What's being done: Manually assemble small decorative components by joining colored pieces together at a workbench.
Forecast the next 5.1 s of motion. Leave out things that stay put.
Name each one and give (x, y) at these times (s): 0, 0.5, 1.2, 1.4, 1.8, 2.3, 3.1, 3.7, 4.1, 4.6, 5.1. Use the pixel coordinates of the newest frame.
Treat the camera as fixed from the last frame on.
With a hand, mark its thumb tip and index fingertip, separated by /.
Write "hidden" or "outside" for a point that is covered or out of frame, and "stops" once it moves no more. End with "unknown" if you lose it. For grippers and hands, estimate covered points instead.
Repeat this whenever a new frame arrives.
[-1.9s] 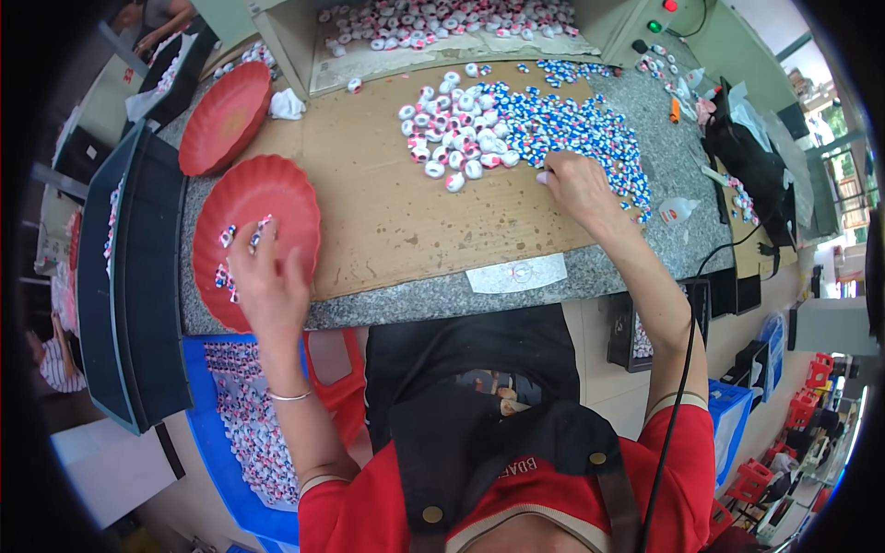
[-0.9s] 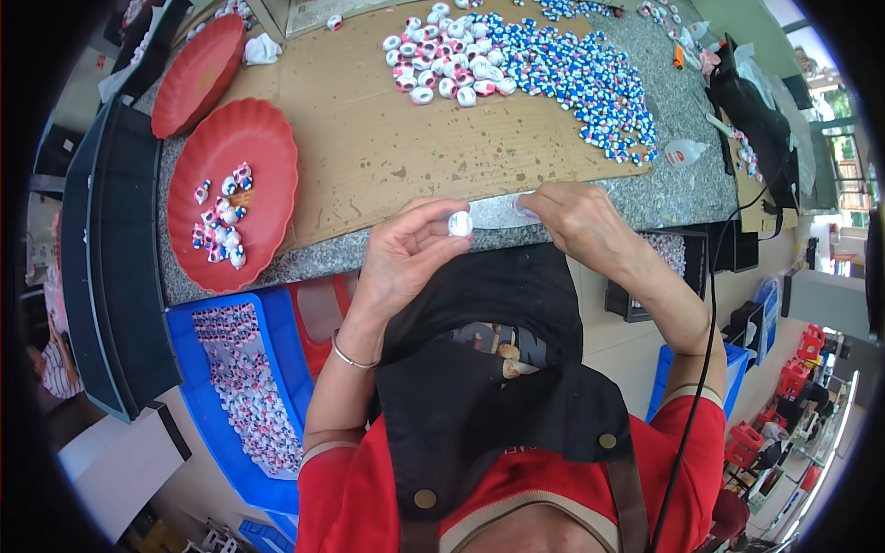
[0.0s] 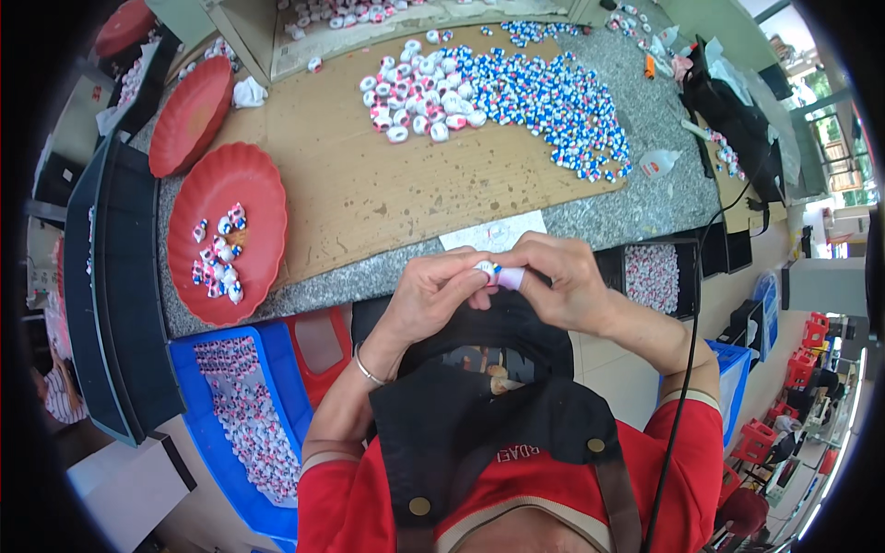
white and pink toy head: (484, 271) (246, 245) (237, 292) stops
blue and white toy body: (496, 272) (252, 234) (239, 282) (239, 282) (239, 282) (239, 282) hidden hidden hidden hidden hidden
white and pink toy head: hidden hidden hidden (389, 151) (419, 256) (452, 245) (428, 246) (262, 246) stops
blue and white toy body: hidden hidden hidden hidden (518, 219) (505, 230) (444, 244) (275, 247) stops
white and pink toy head: hidden hidden hidden hidden hidden hidden hidden (441, 133) (426, 174) (427, 255) (463, 248)
left hand: (482, 275)/(503, 260) (250, 251)/(242, 228) (397, 145)/(403, 127) (388, 160)/(390, 137) (424, 271)/(419, 235) (458, 259)/(450, 232) (430, 256)/(437, 237) (437, 148)/(435, 135) (431, 185)/(431, 163) (430, 270)/(432, 243) (468, 259)/(462, 234)
right hand: (506, 274)/(493, 263) (555, 138)/(543, 131) (544, 152)/(532, 139) (543, 186)/(541, 178) (534, 221)/(525, 210) (524, 232)/(512, 223) (494, 238)/(483, 230) (566, 179)/(563, 164) (536, 194)/(532, 187) (524, 238)/(513, 228) (520, 238)/(511, 226)

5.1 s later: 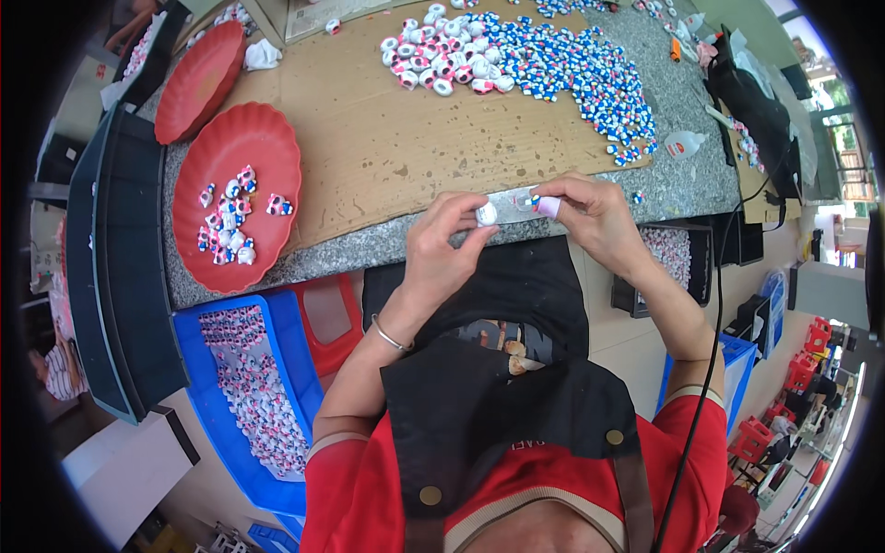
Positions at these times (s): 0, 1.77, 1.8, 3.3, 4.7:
white and pink toy head: (485, 214) (269, 228) stops
blue and white toy body: (535, 202) (258, 235) stops
white and pink toy head: hidden (431, 118) (430, 127) (508, 240) hidden
blue and white toy body: hidden (580, 157) (584, 157) (521, 244) hidden
left hand: (491, 226)/(486, 200) (440, 121)/(436, 102) (440, 133)/(438, 114) (507, 248)/(529, 227) (446, 154)/(451, 139)
right hand: (547, 207)/(538, 194) (587, 160)/(583, 151) (592, 162)/(587, 151) (537, 241)/(523, 231) (574, 158)/(569, 149)

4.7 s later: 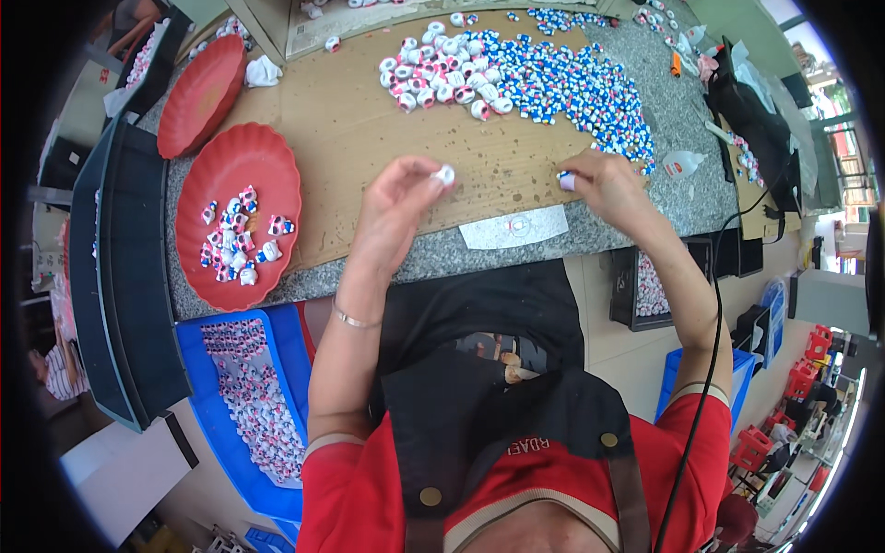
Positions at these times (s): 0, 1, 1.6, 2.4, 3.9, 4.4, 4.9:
white and pink toy head: (442, 176) (490, 239) (475, 250) hidden hidden hidden hidden
blue and white toy body: (561, 176) (529, 225) (483, 252) hidden hidden hidden hidden
white and pink toy head: hidden hidden hidden hidden (499, 263) (252, 226) hidden
blue and white toy body: hidden hidden hidden hidden (514, 266) (260, 213) hidden
white and pink toy head: hidden hidden hidden hidden (501, 103) (501, 103) (488, 120)
left hand: (440, 180)/(445, 164) (493, 254)/(489, 228) (472, 252)/(490, 240) (484, 120)/(474, 103) (500, 270)/(518, 257) (260, 233)/(251, 207) (505, 116)/(497, 102)
right hand: (569, 179)/(564, 170) (536, 232)/(531, 220) (496, 255)/(480, 240) (552, 133)/(548, 126) (528, 266)/(513, 255) (544, 116)/(539, 105) (562, 173)/(552, 166)

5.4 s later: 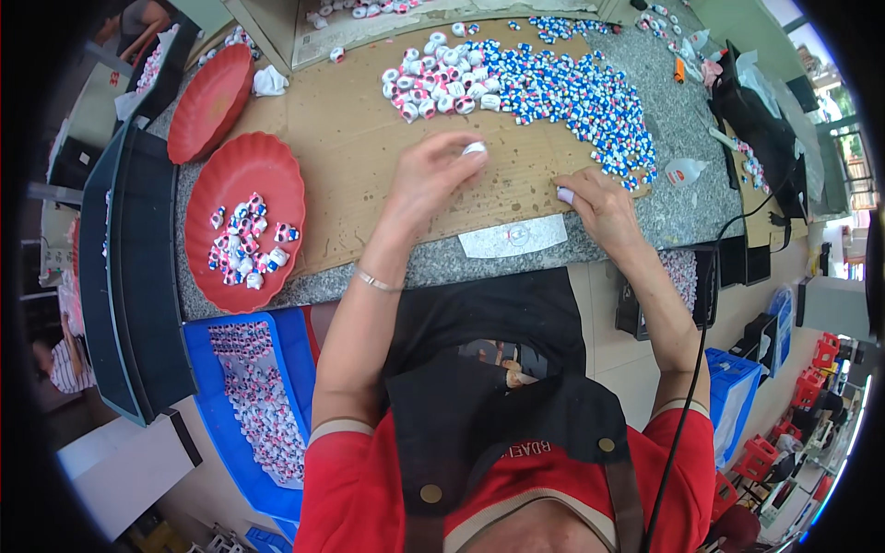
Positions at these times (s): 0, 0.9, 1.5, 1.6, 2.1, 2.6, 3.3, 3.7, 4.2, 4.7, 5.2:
white and pink toy head: (474, 149) (497, 242) (455, 253) (395, 235) hidden hidden hidden hidden hidden hidden hidden
blue and white toy body: hidden (533, 234) (470, 253) (415, 231) hidden hidden hidden hidden hidden hidden hidden
white and pink toy head: hidden hidden hidden hidden hidden (444, 157) (456, 240) (500, 245) (454, 253) hidden hidden
blue and white toy body: hidden hidden hidden hidden hidden (562, 183) (539, 217) (522, 239) (465, 253) hidden hidden
left hand: (482, 156)/(483, 145) (498, 258)/(499, 229) (459, 260)/(479, 242) (402, 243)/(411, 228) (418, 122)/(414, 117) (450, 166)/(454, 147) (460, 256)/(454, 230) (497, 257)/(497, 231) (457, 259)/(472, 248) (325, 184)/(321, 163) (415, 132)/(413, 109)
right hand: (567, 196)/(563, 182) (540, 237)/(531, 231) (484, 258)/(470, 245) (473, 223)/(460, 206) (527, 136)/(525, 124) (570, 186)/(562, 177) (538, 240)/(531, 235) (530, 243)/(522, 236) (481, 255)/(468, 247) (522, 118)/(518, 106) (531, 125)/(526, 113)

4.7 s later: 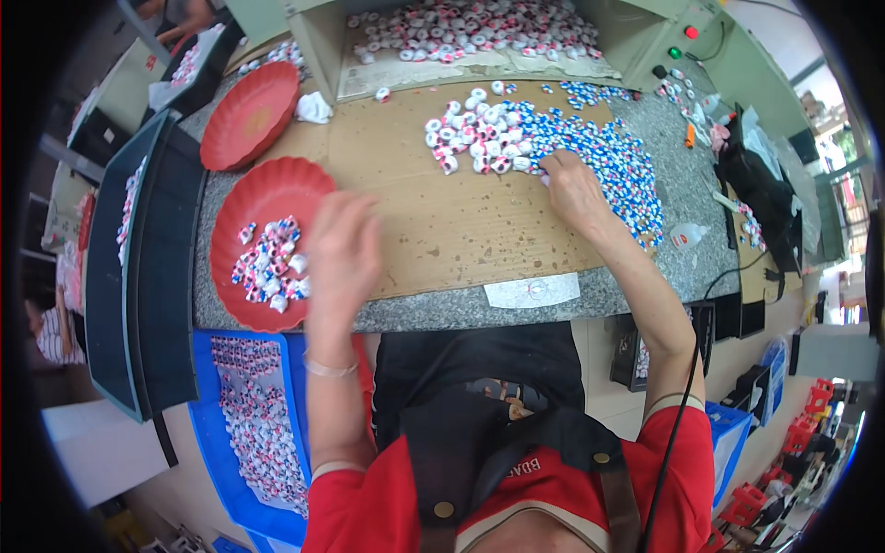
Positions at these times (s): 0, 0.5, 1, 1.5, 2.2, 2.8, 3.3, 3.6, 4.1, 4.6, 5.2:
white and pink toy head: (448, 163) (456, 176) (487, 287) (485, 300) (529, 315) (311, 248) hidden hidden hidden hidden hidden
blue and white toy body: hidden (555, 183) (574, 237) (563, 266) (542, 316) (321, 244) hidden hidden hidden hidden hidden
white and pink toy head: hidden hidden hidden hidden hidden hidden hidden (436, 156) (465, 287) (516, 296) (486, 307)
blue and white toy body: hidden hidden hidden hidden hidden hidden hidden hidden hidden (545, 291) (496, 309)
left hand: (368, 221)/(367, 201) (452, 183)/(453, 161) (484, 295)/(494, 270) (489, 313)/(490, 280) (526, 322)/(537, 303) (316, 255)/(311, 230) (444, 152)/(441, 137) (437, 162)/(437, 147) (463, 300)/(472, 271) (517, 309)/(516, 286) (490, 316)/(500, 305)
right hand: (547, 179)/(545, 168) (556, 188)/(553, 176) (579, 241)/(576, 231) (554, 293)/(550, 288) (550, 319)/(546, 308) (566, 182)/(565, 175) (574, 242)/(572, 239) (573, 239)/(571, 235) (558, 296)/(550, 291) (550, 297)/(544, 289) (510, 312)/(498, 301)

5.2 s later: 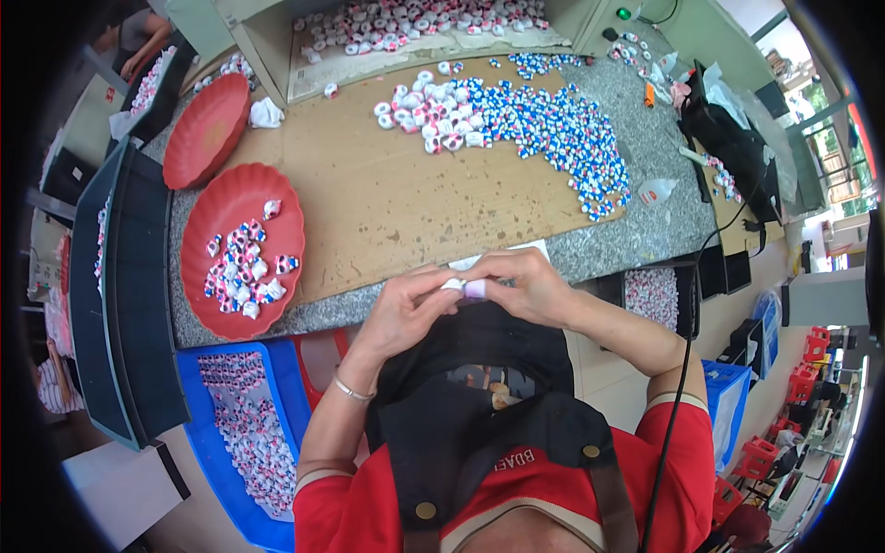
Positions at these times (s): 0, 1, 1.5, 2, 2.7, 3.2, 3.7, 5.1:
white and pink toy head: hidden (429, 187) (445, 272) (476, 271) (411, 263) hidden hidden hidden
blue and white toy body: hidden hidden hidden (512, 260) (429, 259) hidden hidden hidden
white and pink toy head: hidden hidden hidden hidden hidden hidden (408, 152) (498, 281)
blue and white toy body: hidden hidden hidden hidden hidden hidden (535, 190) (512, 279)
left hand: (457, 294)/(467, 281) (431, 196)/(430, 171) (448, 287)/(445, 260) (478, 284)/(476, 259) (411, 274)/(418, 259) (371, 140)/(371, 124) (407, 158)/(402, 140) (496, 293)/(504, 268)
right hand: (478, 287)/(463, 277) (547, 219)/(538, 212) (527, 266)/(517, 260) (521, 264)/(515, 257) (476, 243)/(464, 234) (539, 157)/(532, 151) (538, 193)/(536, 186) (518, 279)/(509, 271)

